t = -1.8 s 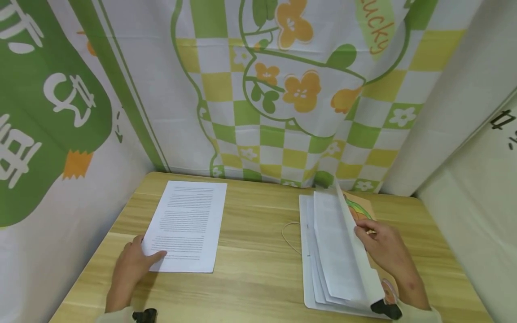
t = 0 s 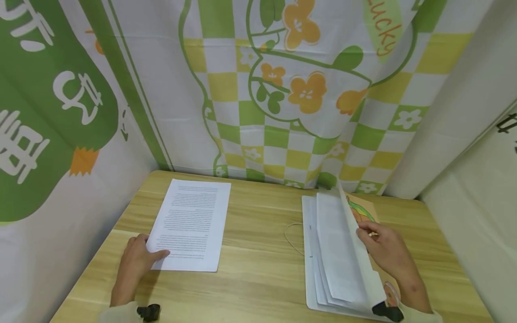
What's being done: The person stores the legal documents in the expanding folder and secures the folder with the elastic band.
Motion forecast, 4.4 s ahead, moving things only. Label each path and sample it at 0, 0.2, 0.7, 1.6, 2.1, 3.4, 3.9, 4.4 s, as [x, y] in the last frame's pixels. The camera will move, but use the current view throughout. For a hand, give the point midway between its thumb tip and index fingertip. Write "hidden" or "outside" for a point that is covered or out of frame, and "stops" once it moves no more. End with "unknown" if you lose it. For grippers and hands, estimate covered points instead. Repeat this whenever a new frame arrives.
stack of printed white documents: [190, 223] [190, 223] [190, 223] [186, 222] [196, 228] [216, 222] [230, 224] [253, 227]
left hand: [164, 244] [164, 243] [164, 244] [163, 241] [171, 241] [190, 235] [201, 235] [222, 238]

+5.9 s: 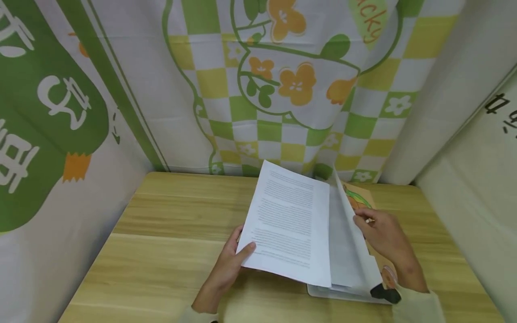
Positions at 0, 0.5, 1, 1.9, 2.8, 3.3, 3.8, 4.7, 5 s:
stack of printed white documents: [288, 223] [293, 220] [302, 222] [312, 222] [320, 225] [324, 226] [327, 227] stops
left hand: [258, 232] [266, 230] [274, 231] [287, 232] [300, 234] [305, 236] [313, 237] [309, 230] [310, 230]

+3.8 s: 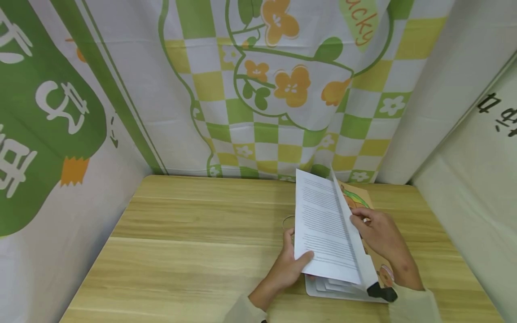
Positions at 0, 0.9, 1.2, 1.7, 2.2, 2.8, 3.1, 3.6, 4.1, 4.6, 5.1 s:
stack of printed white documents: [324, 227] [324, 228] [325, 228] [328, 231] [331, 232] [333, 234] [334, 234] [335, 234] [333, 233] [331, 234] [322, 245]
left hand: [310, 238] [306, 230] [307, 231] [312, 233] [317, 235] [321, 236] [323, 236] [323, 237] [324, 241] [322, 240] [305, 242]
right hand: [353, 212] [352, 212] [352, 212] [352, 212] [352, 212] [350, 213] [351, 212] [351, 212] [351, 212] [349, 213] [337, 220]

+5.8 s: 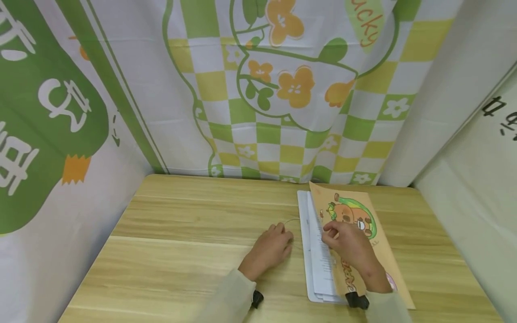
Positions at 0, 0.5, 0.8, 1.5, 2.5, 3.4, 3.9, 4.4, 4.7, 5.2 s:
left hand: [294, 242] [290, 243] [291, 237] [288, 236] [299, 239] [305, 230] [311, 234] [316, 237] stops
right hand: [327, 231] [322, 233] [319, 236] [329, 235] [338, 233] stops

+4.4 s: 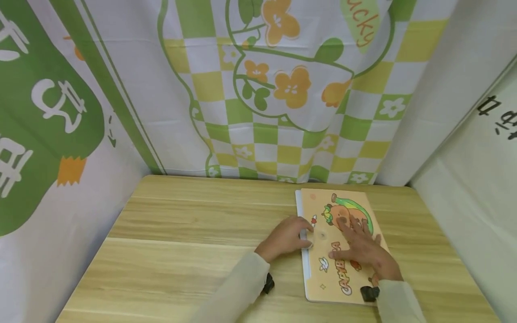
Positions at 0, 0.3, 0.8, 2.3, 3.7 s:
left hand: [314, 237] [316, 237] [315, 239] [324, 234] [327, 237]

